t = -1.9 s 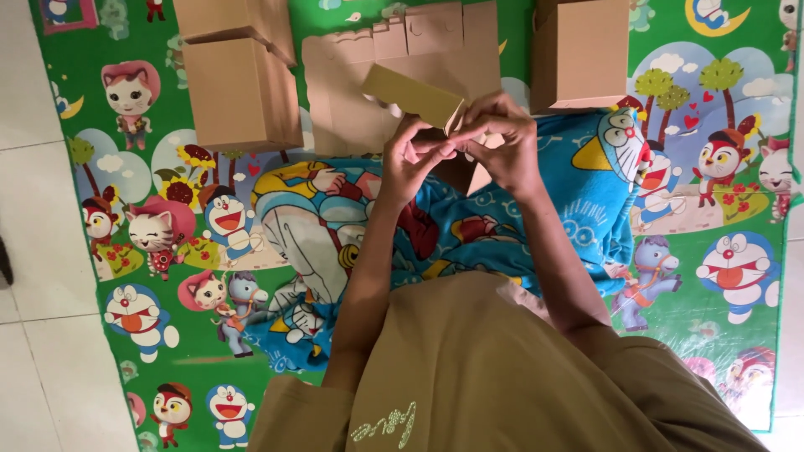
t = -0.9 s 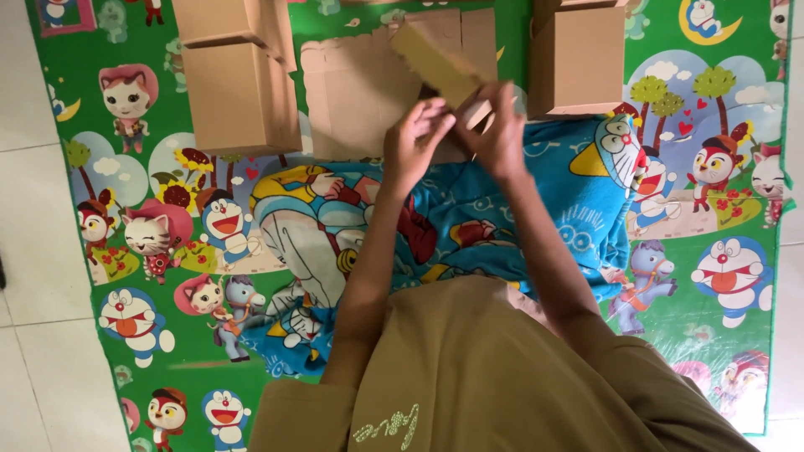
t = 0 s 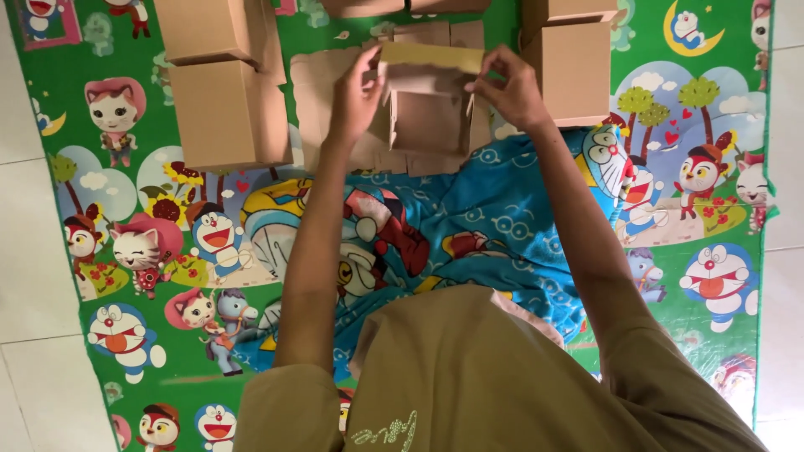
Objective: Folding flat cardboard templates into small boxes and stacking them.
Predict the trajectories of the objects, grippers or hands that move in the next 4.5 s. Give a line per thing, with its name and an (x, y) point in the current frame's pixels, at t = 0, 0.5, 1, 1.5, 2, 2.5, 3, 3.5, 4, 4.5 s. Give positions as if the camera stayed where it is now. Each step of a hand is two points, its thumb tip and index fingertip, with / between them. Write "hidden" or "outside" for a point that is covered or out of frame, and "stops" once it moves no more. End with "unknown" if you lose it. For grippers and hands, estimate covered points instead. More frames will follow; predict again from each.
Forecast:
small folded cardboard box: (428, 107) (419, 120) (409, 132) (411, 133) (484, 127) outside outside stops
left hand: (383, 77)/(381, 48) (370, 104)/(387, 67) (357, 173)/(373, 142) (382, 139)/(367, 128) (352, 192)/(364, 175) (352, 187)/(364, 173) (362, 189)/(367, 175) (414, 201)/(424, 186) (421, 192)/(418, 172) (434, 196)/(417, 167)
right hand: (472, 88)/(486, 75) (484, 109)/(484, 91) (444, 174)/(438, 164) (441, 158)/(452, 146) (535, 167)/(533, 138) outside/(583, 2) (589, 33)/(581, 39) (464, 145)/(493, 129) (490, 133)/(502, 135) (439, 161)/(449, 134)

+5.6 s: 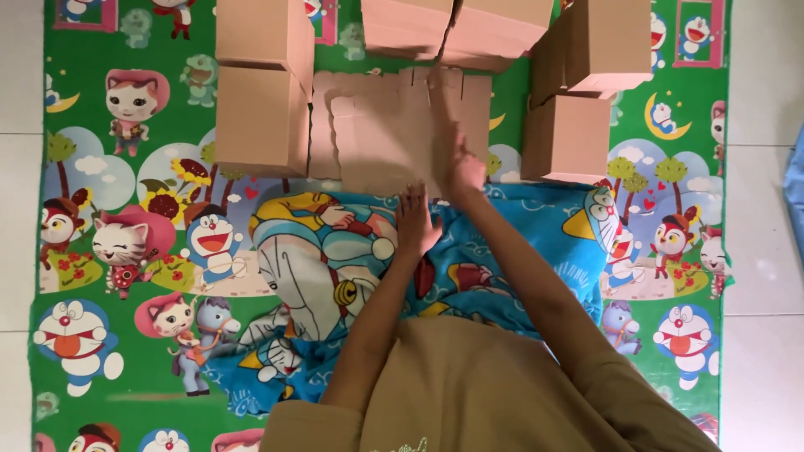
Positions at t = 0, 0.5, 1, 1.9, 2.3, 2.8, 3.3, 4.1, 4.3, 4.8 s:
flat die-cut cardboard template: (402, 141) (395, 136) (392, 138) (395, 129) (410, 138) (418, 146) (423, 147) (448, 156) (444, 159) (459, 152)
left hand: (440, 219)/(423, 183) (422, 211)/(411, 187) (419, 203)/(408, 183) (434, 202)/(421, 177) (401, 186)/(370, 169) (380, 188)/(363, 174) (406, 194)/(394, 172) (393, 178)/(382, 149) (388, 184)/(372, 161) (451, 191)/(450, 146)
right hand: (457, 166)/(460, 131) (386, 183)/(399, 161) (430, 207)/(414, 189) (402, 152)/(395, 128) (411, 167)/(419, 136) (404, 183)/(429, 146) (439, 173)/(440, 148) (494, 182)/(507, 165) (488, 183)/(502, 165) (475, 184)/(493, 155)

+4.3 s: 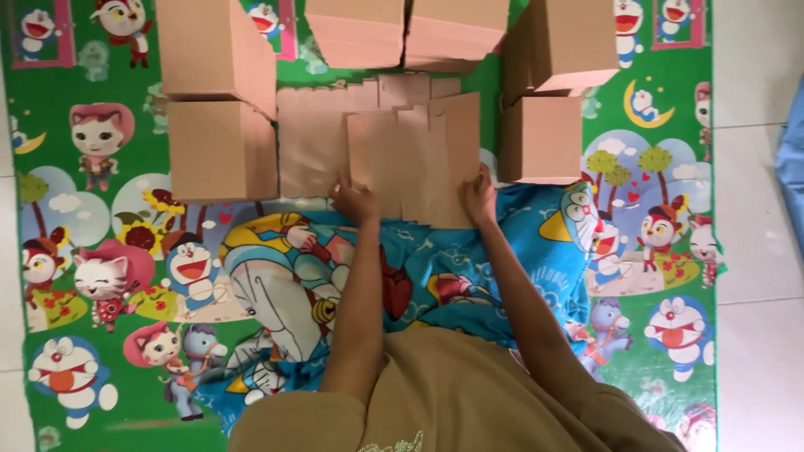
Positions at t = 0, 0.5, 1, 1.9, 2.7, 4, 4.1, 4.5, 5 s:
flat die-cut cardboard template: (415, 163) (423, 159) (418, 167) (413, 169) (419, 160) (403, 153) (398, 149) (391, 151) (380, 142)
left hand: (366, 188)/(348, 167) (427, 193)/(421, 148) (424, 193)/(419, 165) (423, 246)/(411, 223) (424, 229)/(392, 194) (370, 200)/(368, 196) (378, 202)/(368, 199) (385, 201)/(361, 193) (404, 188)/(366, 170)
right hand: (466, 180)/(478, 162) (450, 183)/(466, 153) (436, 188)/(424, 173) (426, 198)/(400, 175) (430, 216)/(435, 177) (448, 220)/(458, 194) (450, 217)/(455, 198) (445, 207)/(445, 204) (430, 203)/(439, 203)

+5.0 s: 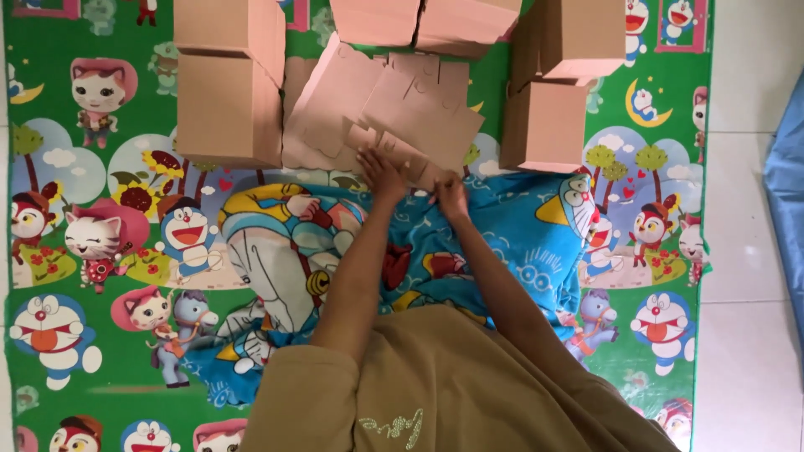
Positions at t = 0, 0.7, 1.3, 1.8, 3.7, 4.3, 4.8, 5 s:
flat die-cut cardboard template: (387, 113) (390, 100) (395, 109) (394, 112) (442, 127) (446, 117) (447, 119) (449, 123)
left hand: (407, 163)/(371, 142) (416, 167)/(402, 133) (411, 199)/(421, 171) (403, 192)/(395, 147) (361, 166)/(370, 142) (374, 161)/(364, 153) (389, 162)/(380, 154) (386, 162)/(381, 158)
right hand: (435, 177)/(443, 178) (423, 177)/(433, 171) (424, 173)/(436, 166) (417, 170)/(427, 167) (405, 196)/(396, 180) (408, 156)/(403, 147) (395, 164)/(397, 155) (387, 168)/(395, 161)

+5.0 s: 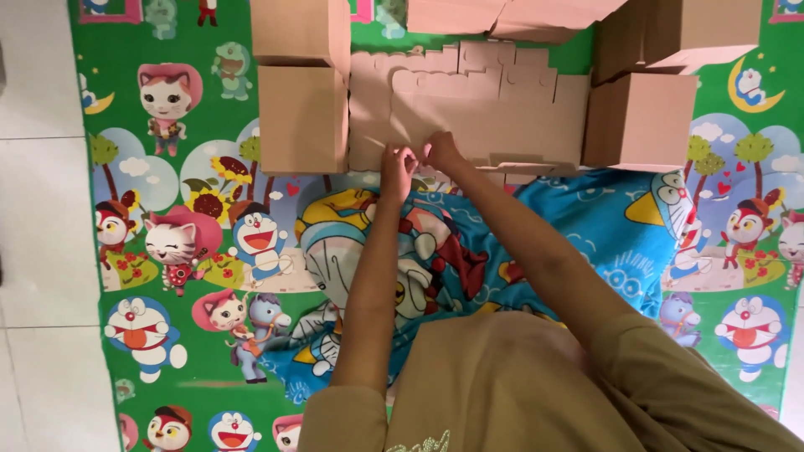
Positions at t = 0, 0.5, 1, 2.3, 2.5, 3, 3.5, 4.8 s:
flat die-cut cardboard template: (486, 118) (481, 132) (467, 148) (447, 113) (439, 107) (439, 118) stops
left hand: (417, 162)/(412, 158) (415, 174)/(408, 172) (401, 192)/(388, 188) (491, 132)/(504, 102) (499, 145)/(503, 98) (477, 136)/(477, 94) (457, 114)/(448, 69) (449, 121)/(449, 86)
right hand: (417, 165)/(426, 157) (438, 158)/(441, 158) (422, 175)/(424, 172) (521, 114)/(519, 96) (511, 137)/(511, 89) (500, 126)/(493, 91) (496, 134)/(483, 94) (506, 154)/(480, 99)

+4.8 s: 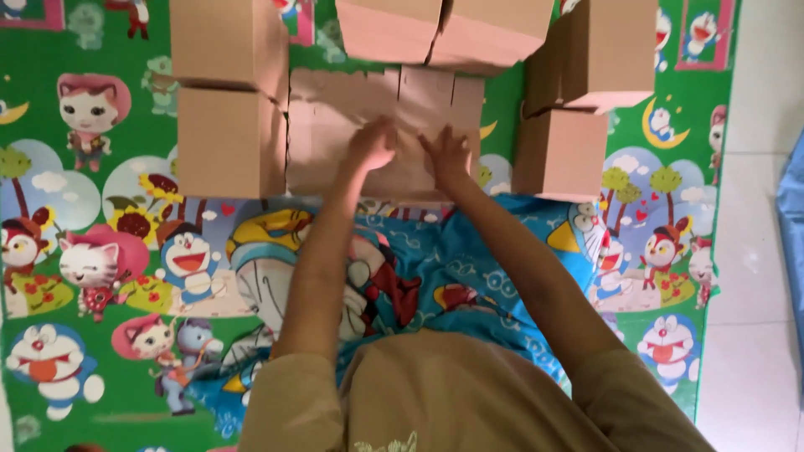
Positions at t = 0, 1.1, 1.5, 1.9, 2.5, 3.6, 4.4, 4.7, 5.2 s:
flat die-cut cardboard template: (383, 153) (382, 160) (382, 165) (381, 164) (379, 166) (379, 162) (375, 160) (370, 169) (369, 170)
left hand: (391, 153)/(391, 117) (330, 143)/(318, 113) (341, 159)/(319, 129) (316, 126)/(309, 127) (319, 130)/(317, 133) (364, 152)/(351, 123) (353, 109)/(353, 109) (367, 142)/(368, 134) (378, 149)/(383, 139)

